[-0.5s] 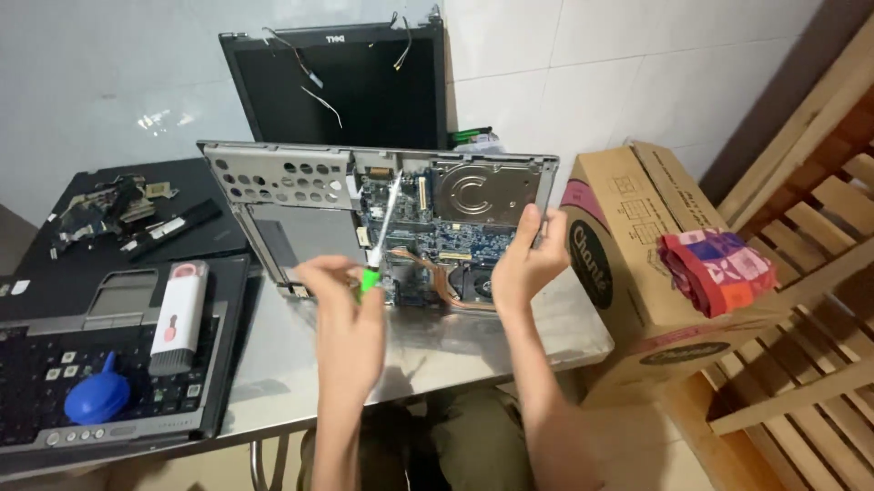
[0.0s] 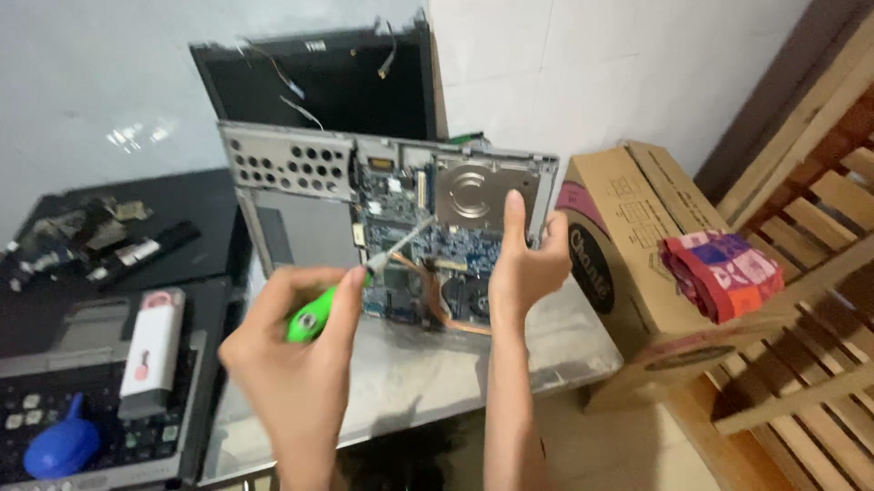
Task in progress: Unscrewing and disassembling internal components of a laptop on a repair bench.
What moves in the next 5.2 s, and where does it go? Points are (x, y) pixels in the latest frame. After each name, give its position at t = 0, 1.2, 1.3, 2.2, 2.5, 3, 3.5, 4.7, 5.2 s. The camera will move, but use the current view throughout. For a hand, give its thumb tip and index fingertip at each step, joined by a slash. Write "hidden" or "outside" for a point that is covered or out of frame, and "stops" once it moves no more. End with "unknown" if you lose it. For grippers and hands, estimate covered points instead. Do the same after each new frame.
gray laptop chassis with motherboard: (388, 232) (376, 234) (375, 234) (375, 230) (369, 236) (381, 230) (382, 234) (390, 400) (430, 374)
green-handled screwdriver: (350, 285) (442, 307) (442, 307) (445, 302) (450, 299) (420, 296) (433, 308) (263, 326) (397, 253)
left hand: (356, 279)/(344, 281) (439, 327)/(433, 291) (439, 327)/(434, 291) (434, 351)/(443, 276) (431, 330)/(449, 270) (425, 310)/(435, 284) (438, 312)/(456, 309) (301, 385)/(297, 336) (402, 283)/(387, 272)
right hand: (521, 197)/(522, 233) (544, 219)/(526, 254) (544, 219)/(523, 251) (545, 218)/(520, 251) (539, 217)/(521, 252) (543, 217)/(522, 251) (518, 219)/(502, 223) outside/(476, 482) outside/(428, 444)

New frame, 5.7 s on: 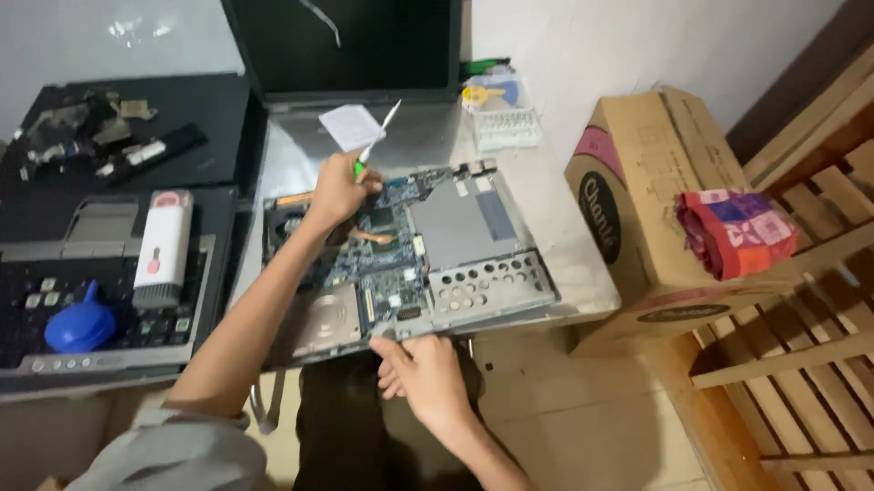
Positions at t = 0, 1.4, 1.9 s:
gray laptop chassis with motherboard: (399, 259) (391, 242) (391, 242)
green-handled screwdriver: (363, 158) (184, 265) (192, 266)
left hand: (371, 188)/(363, 183) (171, 240)/(173, 246) (184, 243)/(184, 248)
right hand: (378, 347)/(388, 381) (281, 312)/(269, 300) (281, 309)/(275, 302)

